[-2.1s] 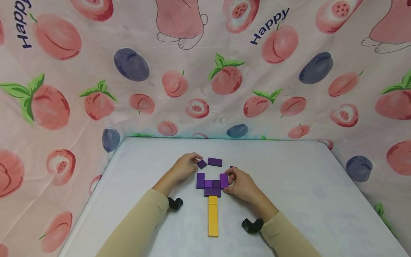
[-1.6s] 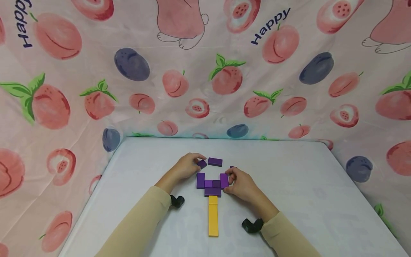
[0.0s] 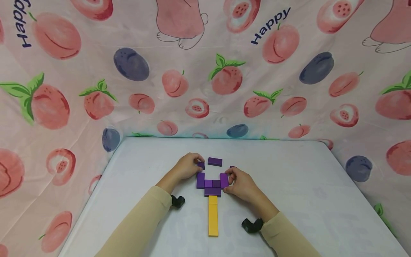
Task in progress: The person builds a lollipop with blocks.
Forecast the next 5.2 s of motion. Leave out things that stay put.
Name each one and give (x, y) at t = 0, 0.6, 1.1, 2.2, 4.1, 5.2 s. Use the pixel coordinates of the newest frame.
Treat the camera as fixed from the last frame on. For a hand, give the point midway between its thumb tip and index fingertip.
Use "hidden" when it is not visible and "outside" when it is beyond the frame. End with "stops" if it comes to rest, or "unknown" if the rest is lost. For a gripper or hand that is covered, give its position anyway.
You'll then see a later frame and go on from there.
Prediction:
small purple square block: (201, 166) (202, 167) (203, 168) (210, 171) (208, 176) (208, 176)
left hand: (205, 166) (205, 166) (207, 167) (213, 171) (211, 174) (203, 175)

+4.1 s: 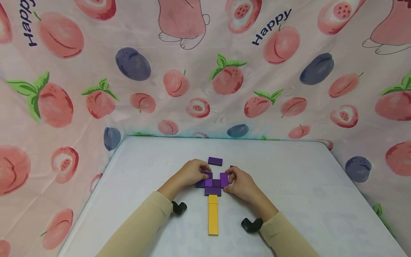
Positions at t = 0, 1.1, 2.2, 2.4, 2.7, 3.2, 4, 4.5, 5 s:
left hand: (211, 174) (204, 175) (201, 181) stops
right hand: (225, 181) (225, 181) (225, 181) (225, 181) (225, 182) (225, 182) (227, 180) (228, 178) (232, 174)

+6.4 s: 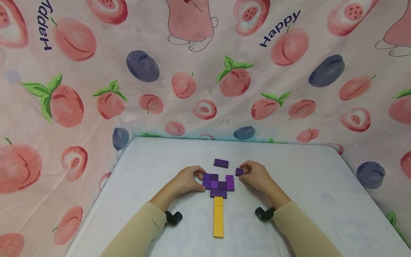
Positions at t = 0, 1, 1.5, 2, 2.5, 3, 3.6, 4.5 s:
small purple square block: (240, 171) (238, 172) (236, 171) (232, 172) (228, 173) (224, 174) (222, 176) (222, 178)
right hand: (241, 173) (239, 174) (238, 173) (233, 173) (229, 174) (226, 175) (224, 177) (223, 178)

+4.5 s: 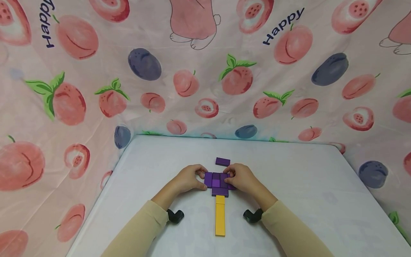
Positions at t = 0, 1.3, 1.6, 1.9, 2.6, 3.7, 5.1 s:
right hand: (225, 177) (226, 173) (228, 169) (229, 166) (228, 163) (228, 163) (226, 167)

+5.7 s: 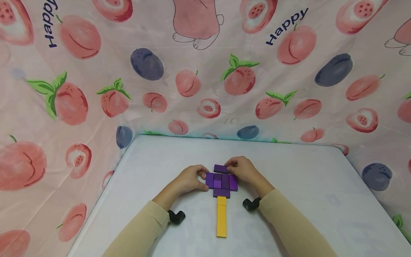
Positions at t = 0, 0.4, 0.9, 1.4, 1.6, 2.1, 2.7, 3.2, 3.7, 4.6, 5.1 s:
right hand: (227, 167) (228, 168) (228, 168) (228, 169) (228, 168) (228, 168) (230, 168) (236, 174) (237, 182) stops

